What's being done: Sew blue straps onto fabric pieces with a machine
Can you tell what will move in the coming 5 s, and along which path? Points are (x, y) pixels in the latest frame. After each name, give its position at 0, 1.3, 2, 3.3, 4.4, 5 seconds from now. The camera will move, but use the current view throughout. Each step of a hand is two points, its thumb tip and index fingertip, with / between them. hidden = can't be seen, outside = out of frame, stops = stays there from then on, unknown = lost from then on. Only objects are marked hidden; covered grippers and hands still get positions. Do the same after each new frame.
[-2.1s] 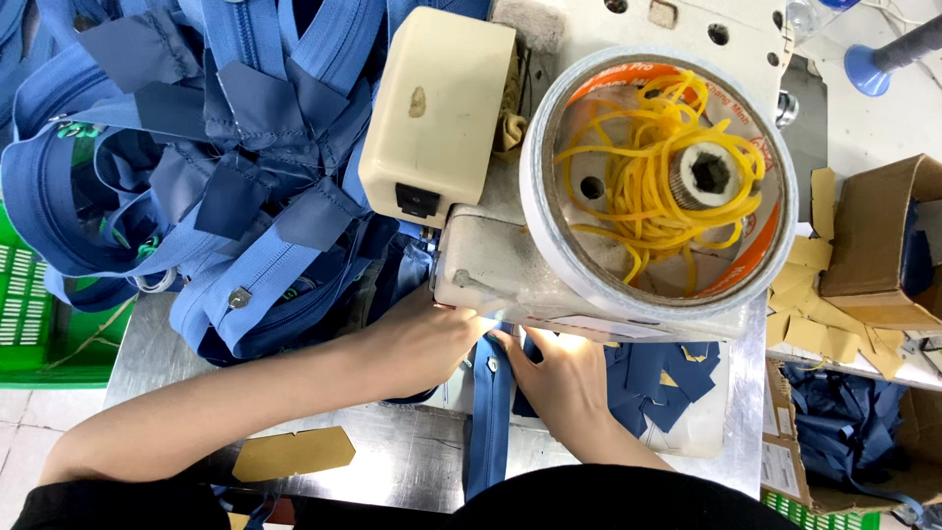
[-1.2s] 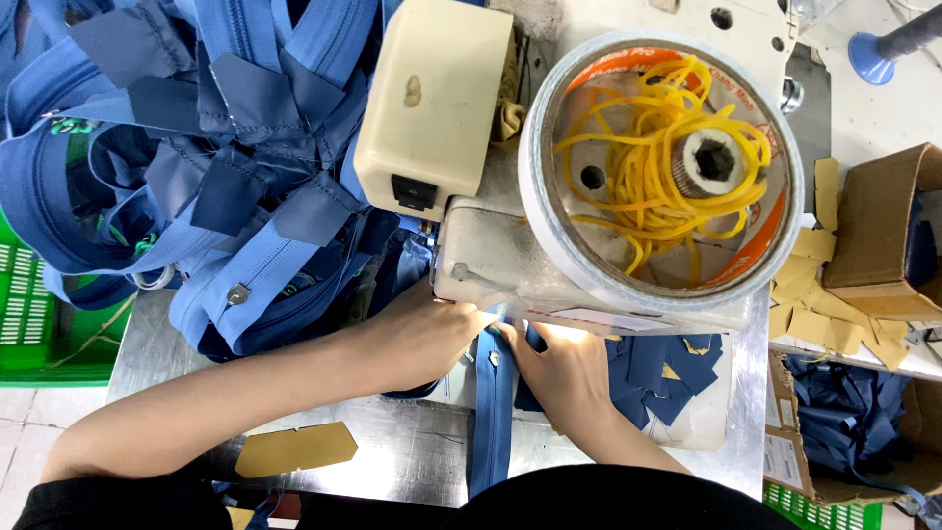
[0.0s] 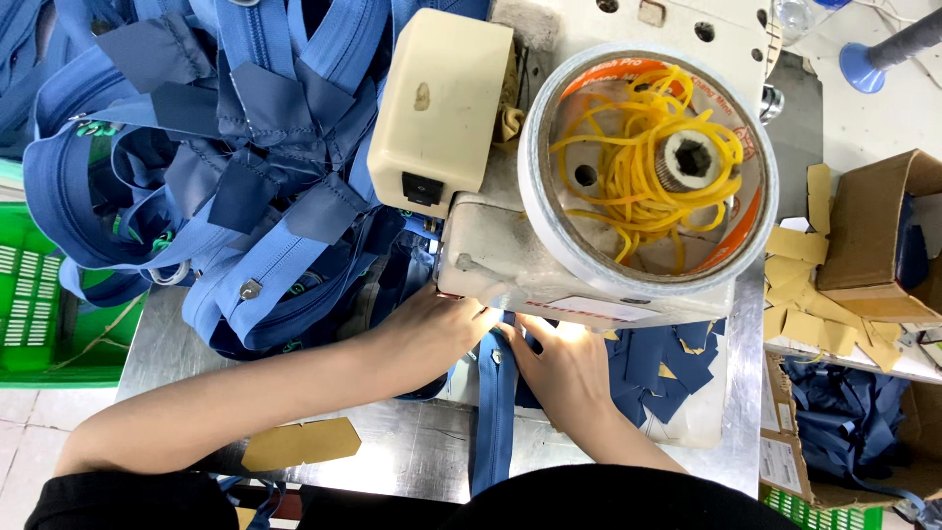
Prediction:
blue zipper strap: (495, 397) (494, 399) (495, 399) (490, 399) (473, 394) (485, 395)
right hand: (517, 333)/(518, 322) (514, 332)/(515, 318) (511, 332)/(520, 316) (515, 327)/(515, 329) (502, 319)/(507, 329) (515, 324)/(520, 337)

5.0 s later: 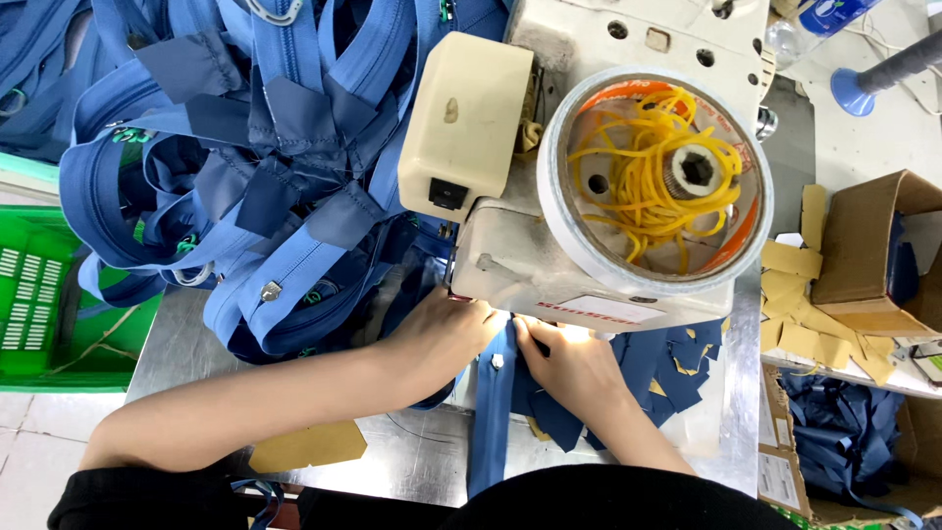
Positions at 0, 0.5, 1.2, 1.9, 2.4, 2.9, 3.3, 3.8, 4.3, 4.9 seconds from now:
blue zipper strap: (492, 397) (478, 389) (485, 385) (497, 382) (487, 368) (463, 345) (468, 372) (450, 392) (453, 382) (450, 391)
navy fabric tab: hidden hidden hidden hidden hidden hidden hidden (705, 351) (673, 383) (541, 461)
left hand: (462, 309)/(471, 337) (455, 298)/(455, 320) (442, 288)/(439, 279) (467, 272)/(454, 284) (493, 292)/(481, 279) (456, 380)/(452, 398) (514, 525)/(493, 522) outside/(507, 494) (492, 479)/(441, 483) (510, 515)/(483, 479)
right hand: (522, 328)/(527, 341) (510, 320)/(506, 314) (710, 230)/(707, 227) (714, 243)/(709, 228) (748, 246)/(769, 223) (604, 341)/(604, 335) (555, 340)/(552, 344) (705, 338)/(708, 338) (744, 414)/(740, 390) (545, 462)/(613, 410)

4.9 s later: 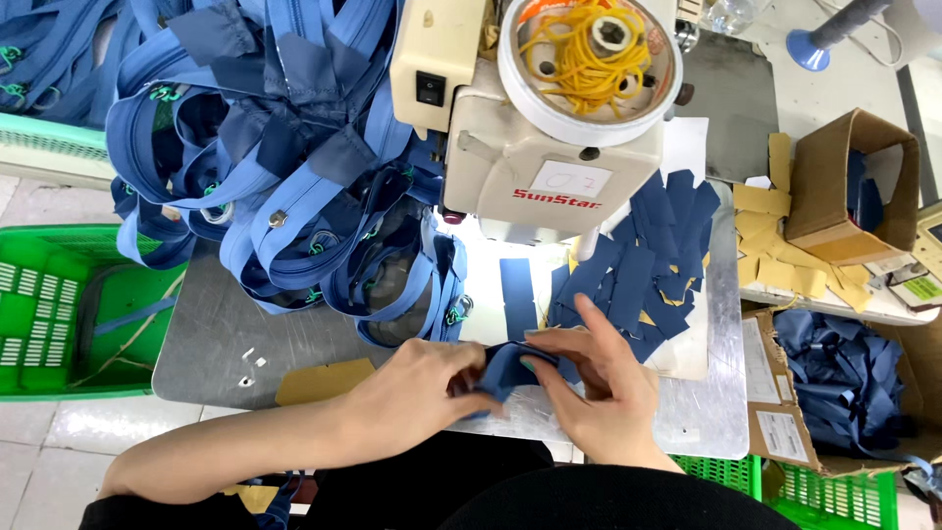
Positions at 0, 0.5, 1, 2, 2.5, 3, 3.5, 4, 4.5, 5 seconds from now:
blue zipper strap: (445, 309) (457, 383) (460, 392) stops
navy fabric tab: (527, 362) (511, 339) (501, 349) (501, 353) (498, 352) (500, 348) (504, 351) (504, 351) (498, 341) (497, 344)
left hand: (505, 414)/(480, 390) (504, 347)/(503, 348) (497, 347)/(465, 374) (502, 360)/(477, 374) (501, 361)/(460, 377) (508, 359)/(466, 379) (511, 363)/(442, 371) (509, 367)/(460, 386) (507, 355)/(448, 368) (503, 357)/(455, 375)
right hand: (530, 362)/(580, 300) (501, 376)/(528, 304) (507, 391)/(523, 337) (485, 399)/(512, 430) (484, 396)/(518, 431) (492, 390)/(473, 412) (491, 395)/(470, 413) (488, 398)/(470, 410) (516, 380)/(530, 371) (501, 414)/(497, 391)

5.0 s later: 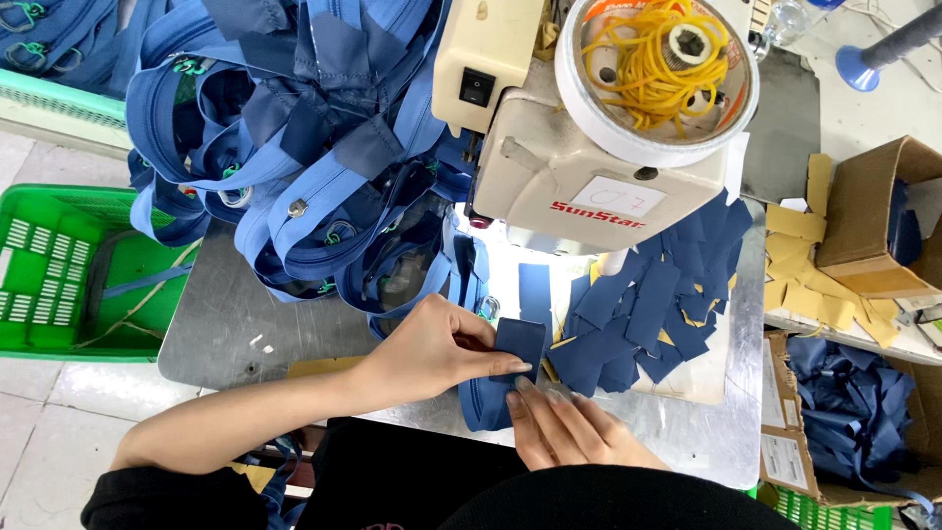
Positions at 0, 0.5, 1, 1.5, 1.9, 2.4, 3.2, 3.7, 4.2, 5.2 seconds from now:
blue zipper strap: (477, 403) (476, 388) (486, 356) (498, 333) (498, 332) (500, 326) (496, 329) (495, 345) (494, 357) (493, 346)
navy fabric tab: (518, 350) (526, 331) (529, 260) hidden hidden hidden hidden hidden hidden hidden
left hand: (525, 365)/(474, 380) (497, 307)/(486, 292) (499, 239)/(489, 251) (480, 279)/(493, 294) (477, 281)/(491, 298) (482, 274)/(504, 278) (491, 266)/(512, 247) (471, 282)/(495, 281) (460, 297)/(474, 312) (488, 257)/(496, 264)
right hand: (515, 421)/(513, 398) (516, 404)/(520, 405) (538, 295)/(526, 298) (529, 276)/(525, 277) (529, 288)/(527, 289) (527, 282)/(528, 286) (531, 310)/(526, 306) (516, 291)/(549, 275) (559, 342)/(531, 310) (522, 304)/(565, 340)

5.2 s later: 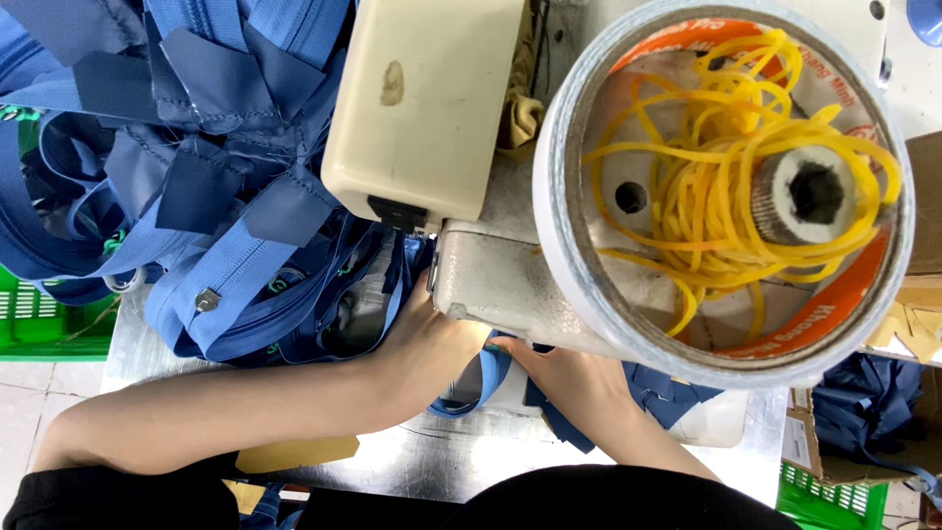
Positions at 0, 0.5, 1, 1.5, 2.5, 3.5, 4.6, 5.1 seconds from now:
left hand: (468, 302)/(477, 309) (458, 308)/(465, 324) (434, 328)/(452, 354) (442, 315)/(468, 336) (447, 308)/(480, 319) (453, 309)/(478, 317) (457, 307)/(484, 318) (442, 308)/(464, 333)
right hand: (512, 337)/(561, 379) (509, 341)/(565, 382) (502, 345)/(572, 373) (501, 345)/(568, 374) (501, 342)/(562, 365) (500, 338)/(546, 354) (497, 335)/(529, 310) (500, 341)/(546, 360)

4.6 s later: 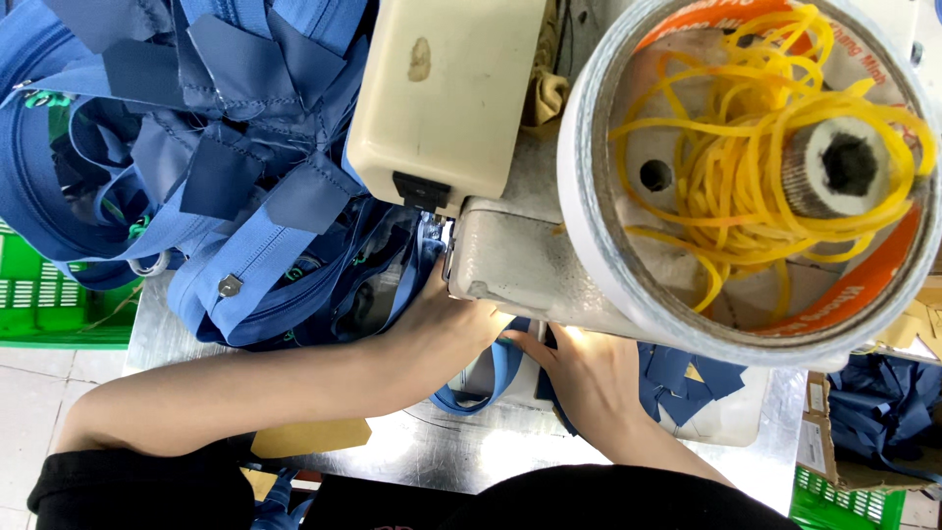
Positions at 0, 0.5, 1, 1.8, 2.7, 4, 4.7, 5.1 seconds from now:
left hand: (469, 301)/(496, 312) (454, 302)/(476, 326) (457, 299)/(477, 326) (443, 328)/(466, 352) (469, 310)/(482, 334) (498, 254)/(486, 289) (490, 267)/(466, 274) (470, 262)/(453, 261)
right hand: (508, 330)/(542, 305) (511, 335)/(557, 356) (522, 329)/(561, 351) (571, 325)/(574, 358) (563, 322)/(579, 364) (523, 329)/(521, 307) (692, 386)/(646, 376) (835, 226)/(839, 212)

